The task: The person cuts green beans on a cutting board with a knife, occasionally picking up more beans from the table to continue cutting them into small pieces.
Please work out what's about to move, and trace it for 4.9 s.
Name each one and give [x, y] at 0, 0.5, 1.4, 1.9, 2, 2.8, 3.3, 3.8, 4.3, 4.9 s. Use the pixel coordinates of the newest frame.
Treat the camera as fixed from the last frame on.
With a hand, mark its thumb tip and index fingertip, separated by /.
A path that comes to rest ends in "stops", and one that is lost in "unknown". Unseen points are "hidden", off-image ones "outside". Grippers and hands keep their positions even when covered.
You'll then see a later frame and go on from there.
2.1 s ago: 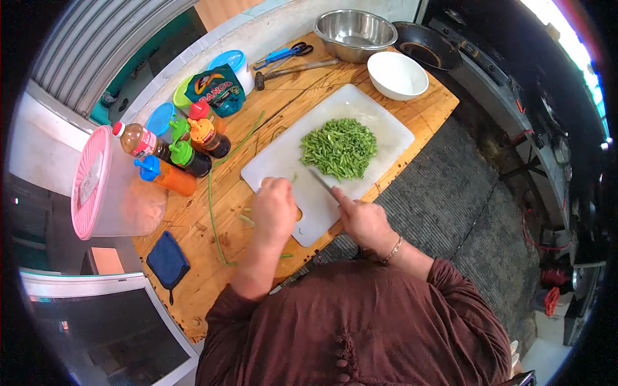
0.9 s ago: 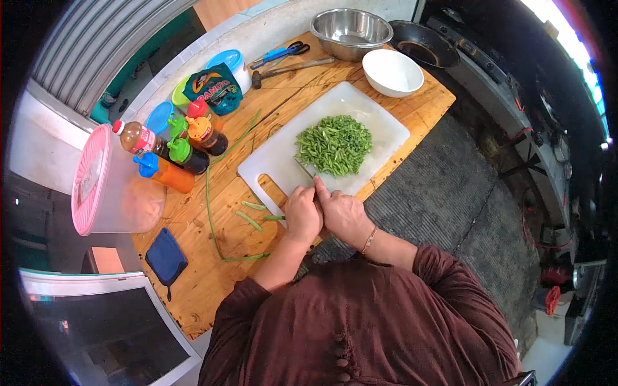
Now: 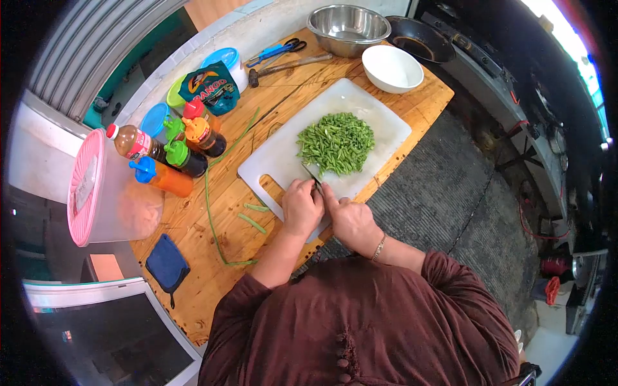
small kitchen knife: [317, 180] [323, 180] [322, 191] [315, 182] [319, 183] [323, 183] [331, 193] [322, 182] [327, 194] [330, 198]
left hand: [315, 188]/[314, 186] [311, 188]/[311, 185] [312, 187]/[308, 186] [316, 197]/[314, 198] [314, 195]/[313, 197] [313, 193]/[312, 192] [315, 188]/[314, 190] [313, 187]/[310, 187] [314, 189]/[311, 191] [311, 194]/[308, 195]
right hand: [337, 213]/[328, 184] [344, 212]/[334, 182] [346, 223]/[334, 192] [334, 212]/[323, 181] [340, 212]/[329, 181] [345, 212]/[336, 182] [357, 222]/[342, 195] [342, 210]/[333, 181] [350, 225]/[338, 197] [357, 229]/[341, 200]

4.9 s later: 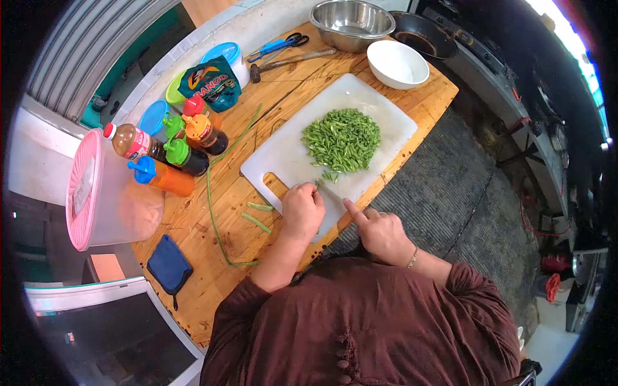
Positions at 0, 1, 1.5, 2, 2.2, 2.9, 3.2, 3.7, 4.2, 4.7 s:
small kitchen knife: [337, 197] [330, 179] [344, 190] [333, 176] [335, 175] [335, 186] [331, 180] [344, 190] [337, 180] [331, 188]
left hand: [317, 193]/[314, 193] [330, 192]/[326, 189] [328, 187]/[326, 185] [329, 196]/[326, 193] [328, 195]/[325, 192] [328, 189]/[326, 187] [327, 190]/[325, 190] [324, 188]/[322, 183] [325, 188]/[322, 188] [327, 193]/[326, 189]
right hand: [364, 227]/[348, 198] [354, 205]/[341, 177] [373, 215]/[356, 189] [357, 203]/[342, 173] [361, 196]/[345, 171] [362, 209]/[346, 182] [356, 200]/[340, 176] [371, 213]/[354, 189] [362, 205]/[346, 177] [359, 210]/[342, 185]

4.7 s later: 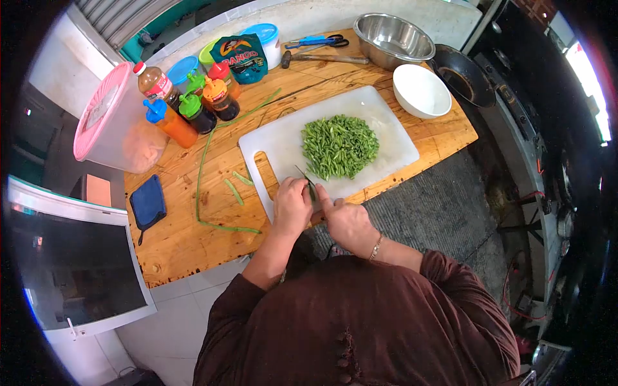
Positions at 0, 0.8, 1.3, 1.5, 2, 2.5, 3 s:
small kitchen knife: [311, 184] [319, 192] [318, 179] [318, 193] [308, 184] [319, 197] [323, 184]
left hand: [305, 187]/[306, 184] [307, 189]/[307, 189] [309, 195]/[308, 192] stops
right hand: [330, 215]/[321, 185] [342, 222]/[330, 194] [338, 205]/[326, 179] [341, 220]/[328, 194] [327, 213]/[320, 184] [344, 226]/[331, 200] [339, 208]/[332, 182]

